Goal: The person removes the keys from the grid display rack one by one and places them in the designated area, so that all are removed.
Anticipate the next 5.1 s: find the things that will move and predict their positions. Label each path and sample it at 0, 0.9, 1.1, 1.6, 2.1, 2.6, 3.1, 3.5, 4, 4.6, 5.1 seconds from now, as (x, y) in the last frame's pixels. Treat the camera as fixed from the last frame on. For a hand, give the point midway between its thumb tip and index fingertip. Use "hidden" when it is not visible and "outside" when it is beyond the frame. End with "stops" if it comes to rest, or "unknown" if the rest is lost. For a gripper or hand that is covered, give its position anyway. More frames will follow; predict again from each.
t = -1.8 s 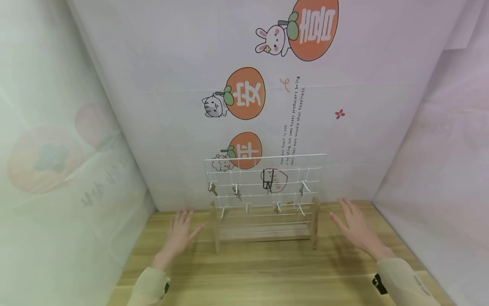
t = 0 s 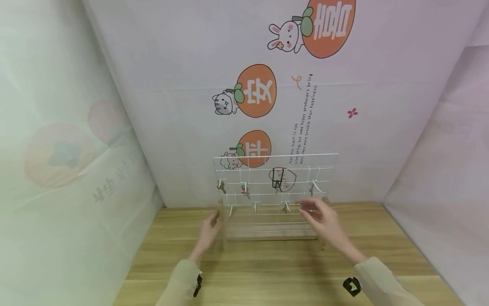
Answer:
silver key on a ring: (222, 186) (222, 186) (222, 186) (222, 186) (222, 186) (222, 186) (222, 186) (221, 188) (220, 189) (219, 192) (218, 196)
right hand: (306, 208) (277, 208) (269, 208) (255, 205) (244, 204) (233, 200) (228, 192) (226, 188) (224, 187) (224, 190) (223, 192)

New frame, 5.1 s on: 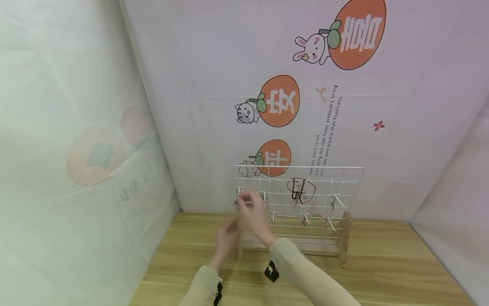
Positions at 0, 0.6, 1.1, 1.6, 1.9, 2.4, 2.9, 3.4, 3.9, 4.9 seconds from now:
silver key on a ring: (236, 202) (235, 202) (235, 207) (241, 212) (246, 221) (251, 235) (253, 250) (253, 261) (254, 269) (254, 272)
right hand: (242, 199) (242, 199) (244, 204) (252, 212) (255, 218) (261, 232) (263, 247) (263, 259) (262, 266) (262, 268)

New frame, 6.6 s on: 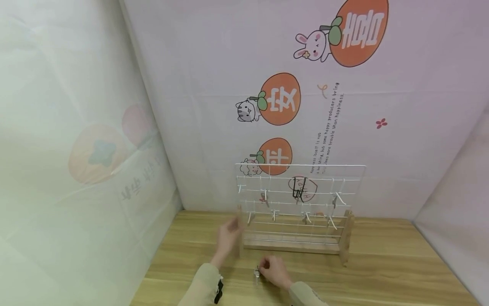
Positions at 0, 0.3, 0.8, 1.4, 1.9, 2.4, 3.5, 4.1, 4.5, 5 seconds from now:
right hand: (264, 269) (266, 269) (269, 262) (271, 248) (273, 237) (274, 220) (272, 197) (270, 194) stops

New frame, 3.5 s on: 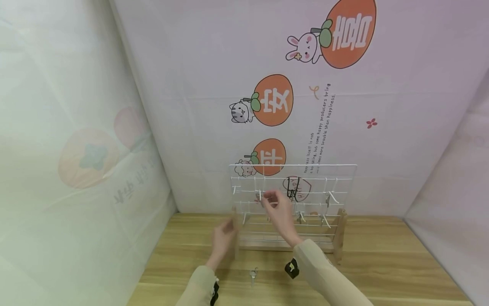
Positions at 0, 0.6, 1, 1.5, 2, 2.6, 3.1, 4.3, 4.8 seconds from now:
silver key on a ring: (259, 198) (259, 198) (259, 198) (259, 198) (258, 200) (258, 201) (258, 203) (257, 210) (258, 225)
right hand: (267, 197) (265, 195) (266, 194) (263, 194) (265, 197) (265, 198) (265, 200) (265, 208) (267, 222)

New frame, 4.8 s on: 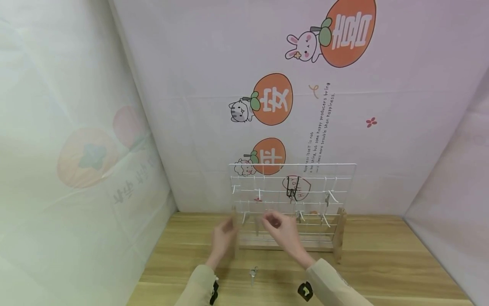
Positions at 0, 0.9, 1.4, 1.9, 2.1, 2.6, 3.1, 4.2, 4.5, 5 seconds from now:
silver key on a ring: (258, 224) (261, 248) (263, 260) (262, 270) (262, 271) stops
right hand: (267, 221) (269, 245) (270, 256) (270, 265) (270, 267) (270, 268) (272, 269) (272, 269) (273, 267) (277, 258)

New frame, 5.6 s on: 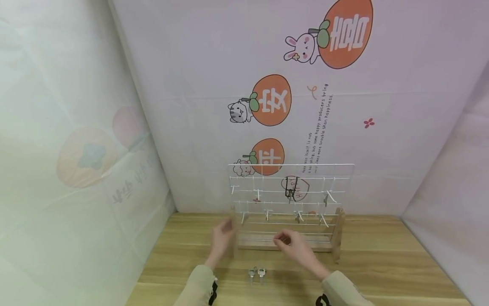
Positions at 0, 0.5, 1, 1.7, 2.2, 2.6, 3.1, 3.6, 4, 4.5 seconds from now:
right hand: (279, 241) (291, 220) (299, 201) (297, 194) (295, 195) (295, 195) (298, 194) (297, 195) (299, 199) (299, 200)

